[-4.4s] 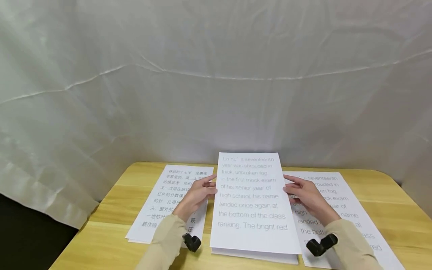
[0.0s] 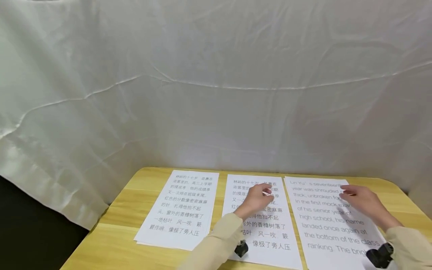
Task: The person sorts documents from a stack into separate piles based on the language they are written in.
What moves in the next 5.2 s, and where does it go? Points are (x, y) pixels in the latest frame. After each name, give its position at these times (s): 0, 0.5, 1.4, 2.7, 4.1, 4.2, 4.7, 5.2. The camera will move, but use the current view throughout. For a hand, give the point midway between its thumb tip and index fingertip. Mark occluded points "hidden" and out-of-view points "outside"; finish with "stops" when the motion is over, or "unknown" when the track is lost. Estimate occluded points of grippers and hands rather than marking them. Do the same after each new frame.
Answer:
white sheet with Chinese text: (257, 214) (257, 214) (257, 214) (257, 215) (255, 214) (256, 211) (256, 206) (249, 207)
left hand: (274, 192) (246, 188) (227, 191) (225, 200) (227, 190) (227, 190) (226, 188) (219, 188)
right hand: (342, 189) (322, 190) (292, 195) (287, 202) (287, 196) (288, 196) (290, 193) (283, 193)

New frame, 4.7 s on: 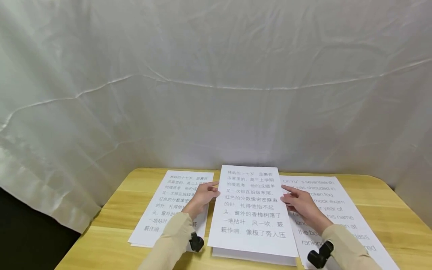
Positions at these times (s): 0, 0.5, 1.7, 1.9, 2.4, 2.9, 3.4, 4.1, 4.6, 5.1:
white sheet with Chinese text: (251, 205) (244, 206) (242, 205) (236, 206) (225, 207) (218, 204) stops
left hand: (221, 188) (214, 187) (212, 189) (208, 189) (197, 189) (190, 186) (189, 187) (187, 189) (183, 184) (207, 180)
right hand: (283, 191) (276, 191) (274, 191) (269, 193) (256, 195) (249, 190) (247, 191) (246, 196) (250, 188) (264, 184)

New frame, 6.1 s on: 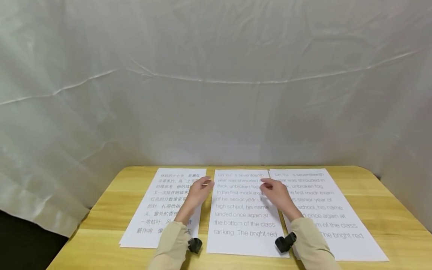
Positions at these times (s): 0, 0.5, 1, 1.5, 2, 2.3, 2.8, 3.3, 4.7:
white sheet with English text: (244, 208) (244, 208) (244, 208) (244, 207) (245, 207) (245, 208) (244, 207) (244, 208) (253, 201)
left hand: (213, 179) (215, 184) (215, 189) (217, 195) (219, 195) (220, 194) (221, 193) (216, 192) (222, 187)
right hand: (262, 183) (271, 187) (277, 191) (274, 198) (273, 197) (272, 197) (274, 194) (274, 193) (285, 189)

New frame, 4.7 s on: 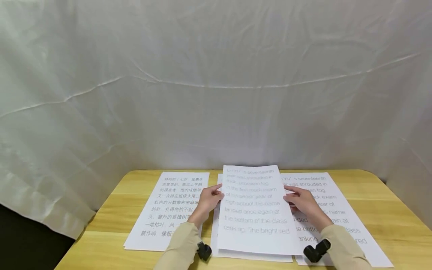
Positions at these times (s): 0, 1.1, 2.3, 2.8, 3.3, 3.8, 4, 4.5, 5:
white sheet with English text: (255, 205) (290, 208) (316, 211) stops
left hand: (224, 190) (257, 190) (283, 195) (283, 195) (283, 195) (276, 192) (269, 189) (240, 184) (220, 187)
right hand: (287, 192) (323, 195) (352, 198) (352, 198) (353, 199) (342, 191) (328, 187) (291, 187) (278, 191)

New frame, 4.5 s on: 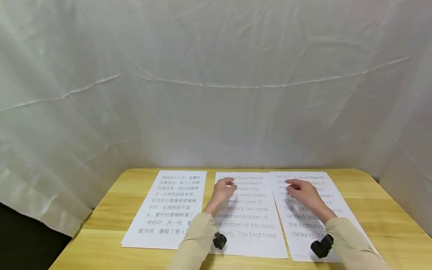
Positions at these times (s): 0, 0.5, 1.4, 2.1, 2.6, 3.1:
left hand: (237, 183) (218, 185) (213, 194) (217, 192) (213, 186) (212, 182)
right hand: (288, 185) (275, 190) (273, 192) (271, 188) (271, 187) (274, 182)

